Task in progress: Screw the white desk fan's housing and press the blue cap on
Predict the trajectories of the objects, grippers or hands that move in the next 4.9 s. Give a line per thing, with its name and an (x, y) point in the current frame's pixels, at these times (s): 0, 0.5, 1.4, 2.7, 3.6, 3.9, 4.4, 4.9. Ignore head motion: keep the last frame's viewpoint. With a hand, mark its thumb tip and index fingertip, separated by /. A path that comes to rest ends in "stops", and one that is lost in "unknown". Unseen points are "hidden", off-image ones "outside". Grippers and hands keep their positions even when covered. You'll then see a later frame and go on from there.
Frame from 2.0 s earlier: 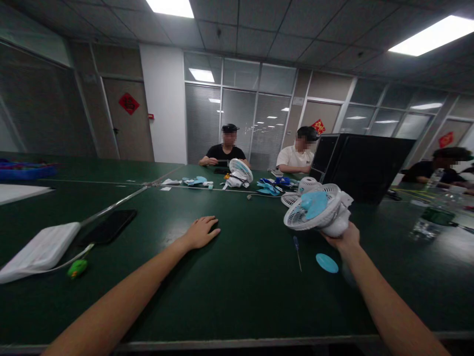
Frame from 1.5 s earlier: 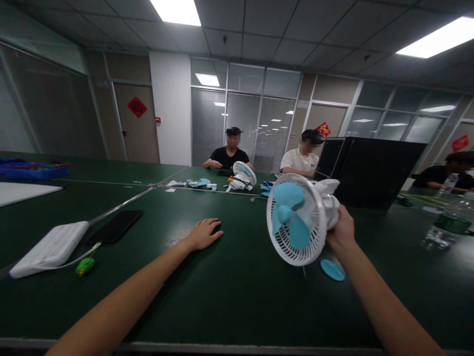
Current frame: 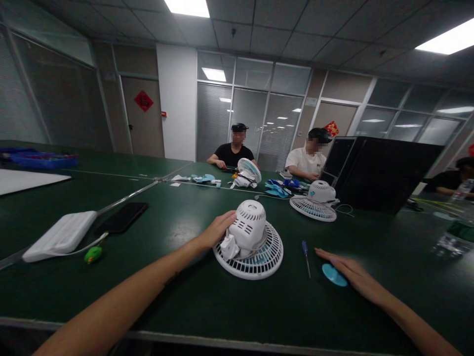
blue-handled screwdriver: (306, 256) (306, 256) (306, 256) (306, 256) (306, 256) (306, 256) (299, 251) (290, 174)
left hand: (237, 214)/(245, 214) (250, 238)/(246, 212) (248, 240)/(248, 212) (267, 222)/(262, 198) (263, 224)/(257, 206) (262, 224)/(257, 205) (259, 224)/(257, 203) (256, 220)/(254, 198)
right hand: (330, 256)/(316, 251) (333, 262)/(327, 260) (323, 261)/(323, 266) (276, 199)/(277, 205) (265, 214)/(263, 222) (276, 207)/(273, 203) (281, 236)/(291, 238) (291, 165)/(287, 169)

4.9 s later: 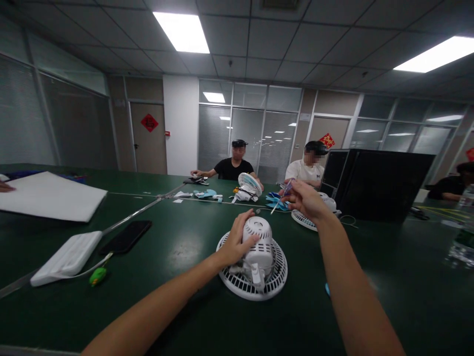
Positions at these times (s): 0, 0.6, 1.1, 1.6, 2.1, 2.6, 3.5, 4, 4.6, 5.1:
blue-handled screwdriver: (283, 194) (286, 199) (277, 201) (284, 203) (283, 203) (286, 203) (289, 204) (296, 205) (292, 204) (288, 203)
left hand: (258, 236)/(256, 213) (259, 237)/(259, 220) (259, 238)/(260, 220) (259, 237)/(260, 220) (260, 239)/(264, 233) (259, 239)/(264, 232) (260, 239)/(263, 232) (260, 239)/(264, 231) (266, 226)/(262, 232) (263, 227)/(262, 230)
right hand: (288, 181)/(285, 185) (272, 183)/(274, 185) (261, 192)/(262, 193) (261, 194)/(262, 196) (262, 192)/(264, 193) (263, 192)/(265, 192) (262, 194)/(263, 195) (260, 196)/(265, 197) (262, 195)/(270, 196) (258, 197)/(266, 191)

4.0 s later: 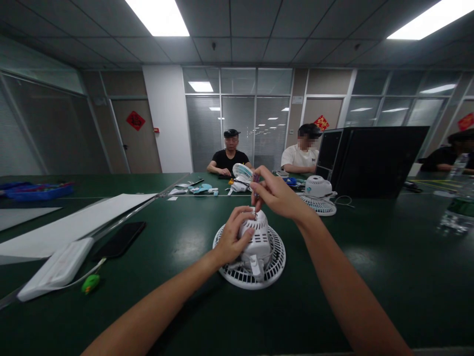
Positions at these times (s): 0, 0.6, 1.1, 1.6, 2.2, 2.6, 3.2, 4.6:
blue-handled screwdriver: (256, 190) (260, 191) (258, 189) (258, 190) (253, 194) (251, 192) (254, 191) (291, 184)
left hand: (253, 229)/(257, 220) (259, 215)/(255, 221) (255, 216)/(254, 220) stops
right hand: (248, 185)/(253, 185) (251, 183)/(259, 184) (247, 187)/(255, 179) (246, 184)/(251, 175) (252, 183)/(244, 175) (246, 188)/(243, 177) (252, 185)/(247, 171) (286, 175)/(293, 168)

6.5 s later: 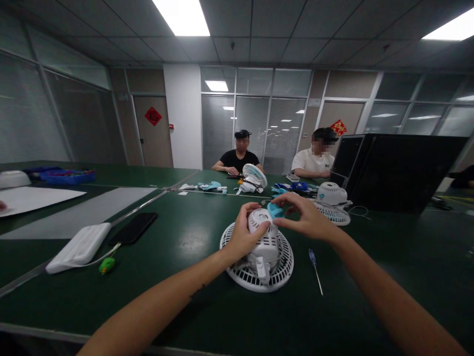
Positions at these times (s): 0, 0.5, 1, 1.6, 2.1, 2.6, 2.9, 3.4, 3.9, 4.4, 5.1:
round blue cap: (276, 210) (264, 213) (263, 215) (262, 215) (266, 215) stops
left hand: (267, 223)/(258, 207) (270, 229)/(254, 203) (269, 229)/(255, 204) (271, 227)/(256, 204) (268, 220)/(261, 212) (265, 215)/(261, 213) (266, 213)/(268, 211) (267, 214)/(269, 212) (272, 216)/(269, 214) (267, 219)/(276, 208) (267, 217)/(271, 206)
right hand: (272, 222)/(270, 207) (264, 219)/(256, 209) (263, 220)/(254, 212) (267, 221)/(257, 210) (265, 220)/(256, 210) (265, 222)/(257, 207) (264, 226)/(273, 201) (262, 227)/(269, 207) stops

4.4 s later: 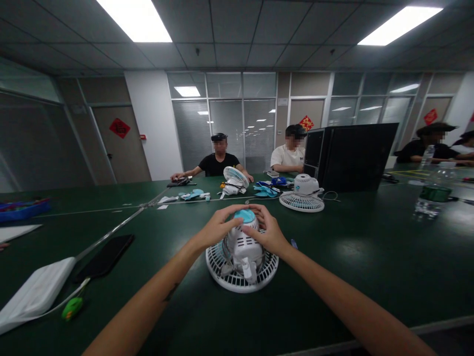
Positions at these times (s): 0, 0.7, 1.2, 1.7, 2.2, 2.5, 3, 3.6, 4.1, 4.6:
left hand: (245, 219)/(252, 207) (245, 218)/(248, 206) (246, 219)/(248, 206) (242, 217)/(251, 208) (238, 215)/(250, 211) (237, 214)/(250, 211) (247, 218)/(250, 209) (241, 213)/(249, 209) (241, 217)/(250, 204) (236, 208)/(242, 200)
right hand: (242, 229)/(248, 208) (242, 228)/(248, 207) (242, 229)/(248, 208) (242, 229)/(247, 208) (242, 229)/(248, 208) (242, 230)/(249, 207) (243, 229)/(248, 207) (242, 230)/(248, 207) (243, 228)/(248, 205) (236, 251)/(238, 207)

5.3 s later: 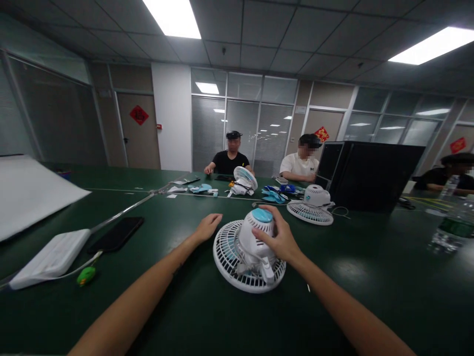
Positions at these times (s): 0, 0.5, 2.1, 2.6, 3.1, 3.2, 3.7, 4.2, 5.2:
white desk fan: (251, 253) (300, 241) (360, 254) (360, 254) (360, 254) (359, 254) (348, 235) (339, 215) (353, 219)
round blue cap: (261, 215) (308, 205) (411, 270) (423, 300) stops
left hand: (221, 216)/(225, 217) (222, 230)/(224, 226) stops
right hand: (253, 230)/(259, 209) (306, 214)/(312, 199) (401, 262)/(408, 270) (405, 263)/(429, 276) (371, 228)/(378, 223) (344, 227)/(356, 217) (354, 219)/(367, 215) (358, 223)/(345, 218) (374, 234)/(362, 221)

